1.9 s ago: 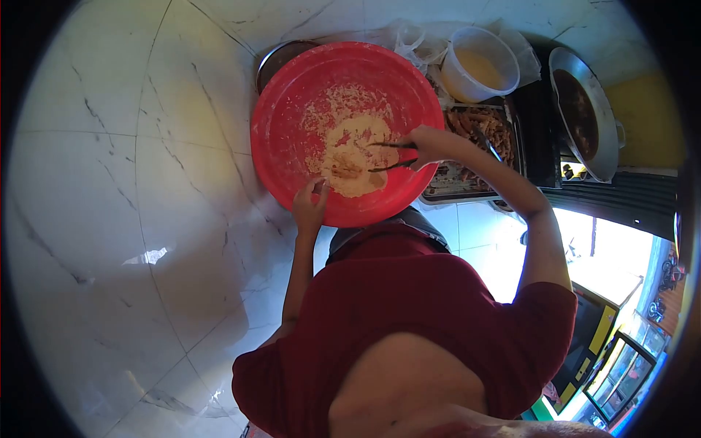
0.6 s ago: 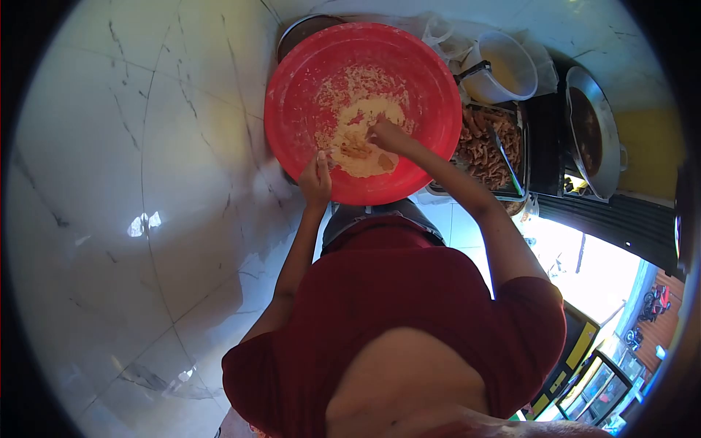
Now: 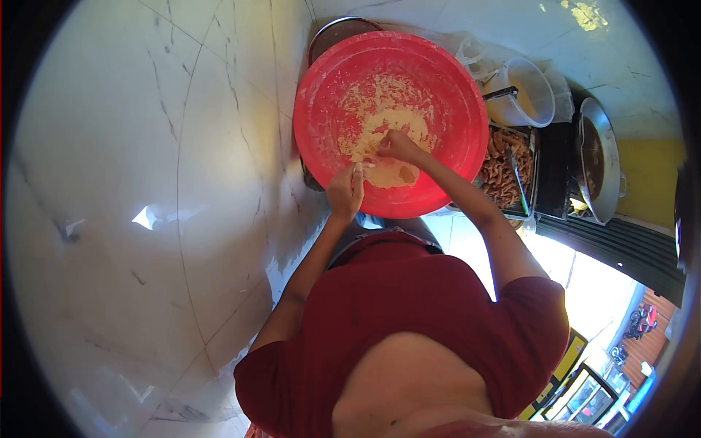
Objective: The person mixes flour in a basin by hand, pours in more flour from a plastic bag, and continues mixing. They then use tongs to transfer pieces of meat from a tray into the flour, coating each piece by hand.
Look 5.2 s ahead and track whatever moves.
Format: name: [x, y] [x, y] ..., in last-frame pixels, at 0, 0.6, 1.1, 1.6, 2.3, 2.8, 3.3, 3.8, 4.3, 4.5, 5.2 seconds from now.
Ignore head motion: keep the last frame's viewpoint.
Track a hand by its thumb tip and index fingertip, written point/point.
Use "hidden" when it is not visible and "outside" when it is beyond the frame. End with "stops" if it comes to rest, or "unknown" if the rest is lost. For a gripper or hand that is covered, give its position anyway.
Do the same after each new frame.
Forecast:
left hand: [359, 167]/[367, 167] [360, 165]/[366, 167] [361, 166]/[367, 167] [367, 156]/[355, 159] [349, 161]/[349, 156] [349, 165]/[346, 152] [366, 177]/[359, 165] [369, 178]/[358, 167] [375, 187]/[365, 175] [375, 175]/[365, 163] [357, 158]/[350, 148]
right hand: [380, 154]/[384, 149] [383, 146]/[390, 144] [373, 173]/[385, 180] [384, 165]/[389, 154] [383, 175]/[380, 166] [387, 171]/[391, 159] [404, 149]/[405, 136] [392, 166]/[382, 159] [391, 168]/[388, 163] [391, 172]/[391, 165] [396, 131]/[389, 121]

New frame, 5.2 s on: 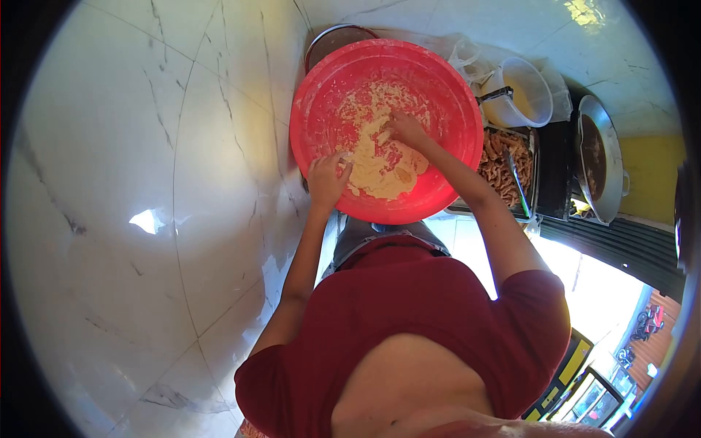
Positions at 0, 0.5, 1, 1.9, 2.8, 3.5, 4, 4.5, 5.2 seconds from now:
left hand: [351, 164]/[344, 155] [352, 163]/[344, 156] [351, 163]/[344, 157] [355, 165]/[347, 159] [353, 166]/[347, 160] [365, 172]/[366, 162] [368, 178]/[373, 168] [367, 168]/[356, 157] [372, 170]/[362, 161]
right hand: [392, 137]/[385, 128] [393, 114]/[393, 111] [371, 193]/[377, 184] [406, 163]/[398, 149] [388, 183]/[400, 178] [398, 173]/[400, 163] [396, 191]/[397, 175] [398, 174]/[402, 162] [395, 185]/[391, 175]

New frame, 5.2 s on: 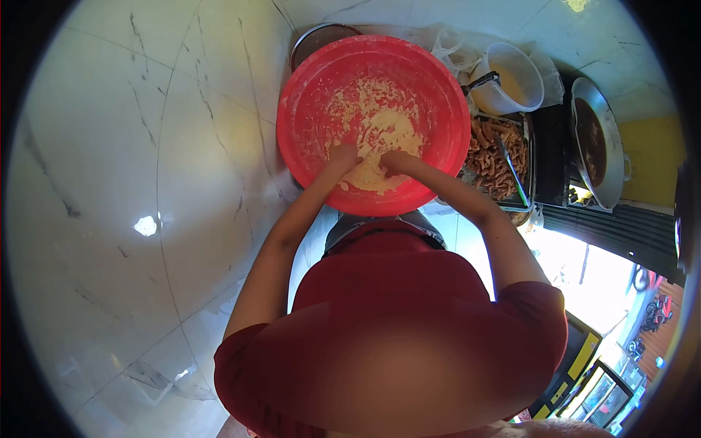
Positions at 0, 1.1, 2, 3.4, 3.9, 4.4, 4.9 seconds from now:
flour-coated piece of meat: [370, 168] [376, 133] [394, 98] [391, 102] [364, 158] [362, 171] [369, 144]
left hand: [361, 164]/[352, 156] [378, 142]/[385, 141] [320, 159]/[323, 154] [315, 160]/[319, 161] stops
right hand: [386, 178]/[382, 169] [382, 130]/[376, 125] [395, 99]/[398, 97] [398, 105]/[395, 102] [364, 162]/[366, 160] [366, 181]/[364, 183] [365, 165]/[366, 159]

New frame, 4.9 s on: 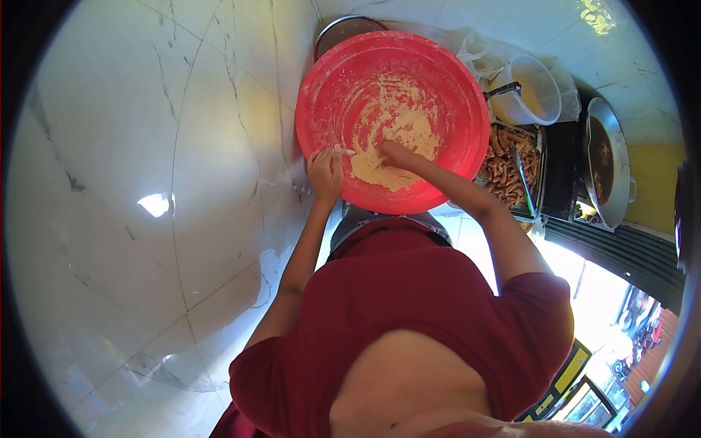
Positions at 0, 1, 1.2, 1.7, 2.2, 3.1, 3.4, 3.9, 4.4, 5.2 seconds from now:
flour-coated piece of meat: [386, 140] [382, 130] [396, 131] [402, 139] [399, 130] [384, 130] [379, 125] [378, 124] [376, 134] [380, 92]
left hand: [337, 151]/[341, 152] [379, 130]/[384, 134] [390, 136]/[393, 140] [397, 142]/[390, 154] [392, 132]/[396, 139] [389, 130]/[391, 126] [380, 123]/[380, 118] [379, 123]/[379, 117] [367, 125]/[376, 124] [334, 144]/[332, 131]
right hand: [380, 161]/[382, 155] [397, 142]/[395, 133] [403, 135]/[401, 124] [409, 133]/[401, 129] [410, 125]/[402, 123] [393, 147]/[392, 146] [404, 136]/[389, 132] [395, 138]/[386, 135] [381, 150]/[376, 151] [390, 107]/[396, 100]

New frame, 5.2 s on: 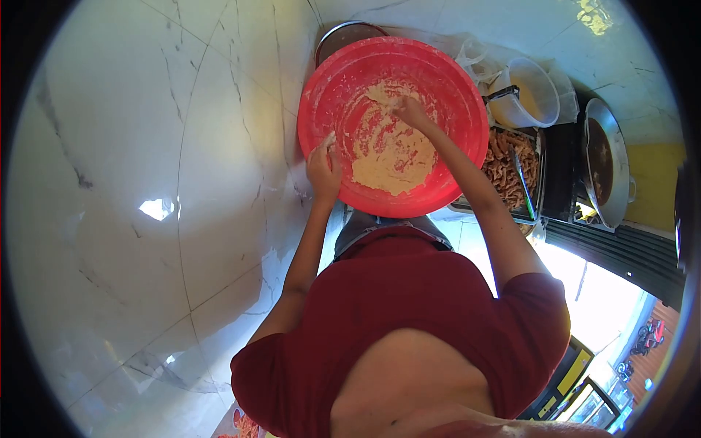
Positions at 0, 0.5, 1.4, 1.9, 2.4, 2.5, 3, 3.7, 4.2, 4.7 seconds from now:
flour-coated piece of meat: hidden [396, 173] [390, 148] [400, 143] [401, 145] [401, 144] [389, 139] [377, 141] [377, 159] [386, 137]
left hand: [336, 148]/[334, 135] [341, 150]/[340, 141] [390, 158]/[397, 157] [393, 154]/[387, 143] [398, 159]/[399, 157] [401, 161]/[402, 158] [386, 144]/[388, 148] [360, 139]/[364, 136] [344, 148]/[344, 141] [384, 145]/[386, 141]
right hand: [390, 111]/[397, 105] [397, 184]/[400, 169] [400, 148]/[391, 146] [402, 147]/[404, 149] [409, 146]/[403, 147] [409, 141]/[402, 140] [402, 149]/[395, 144] [386, 139]/[384, 142] [386, 165]/[386, 162] [392, 151]/[390, 143]

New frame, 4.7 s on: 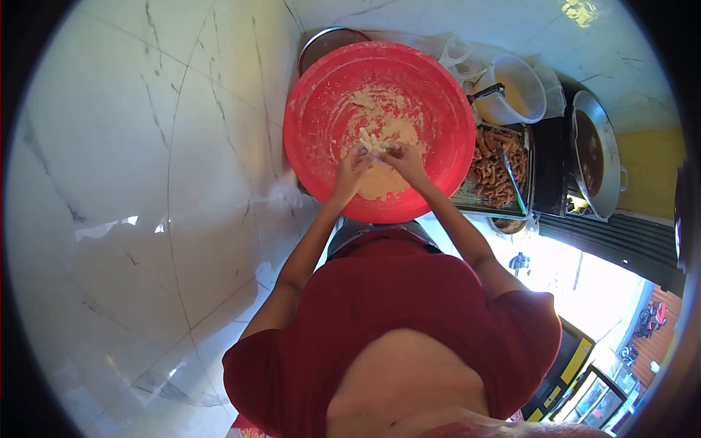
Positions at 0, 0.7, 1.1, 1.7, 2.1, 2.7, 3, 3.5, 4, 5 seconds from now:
flour-coated piece of meat: [372, 143] [396, 147] [398, 154] [393, 149] [368, 143] [358, 169] [370, 153] [386, 148] [391, 153] [384, 141]
left hand: [370, 152]/[372, 147] [399, 152]/[402, 150] [388, 149]/[396, 155] [393, 159]/[396, 152] [361, 148]/[356, 137] [327, 167]/[332, 162] [341, 166]/[339, 163] [389, 152]/[390, 149] [386, 156]/[392, 156] [386, 148]/[385, 141]
right hand: [379, 157]/[377, 149] [401, 141]/[397, 137] [404, 139]/[400, 143] [400, 139]/[394, 140] [375, 152]/[368, 152] [359, 170]/[360, 170] [380, 154]/[379, 157] [406, 148]/[402, 143] [392, 146]/[390, 139] [388, 160]/[390, 162]

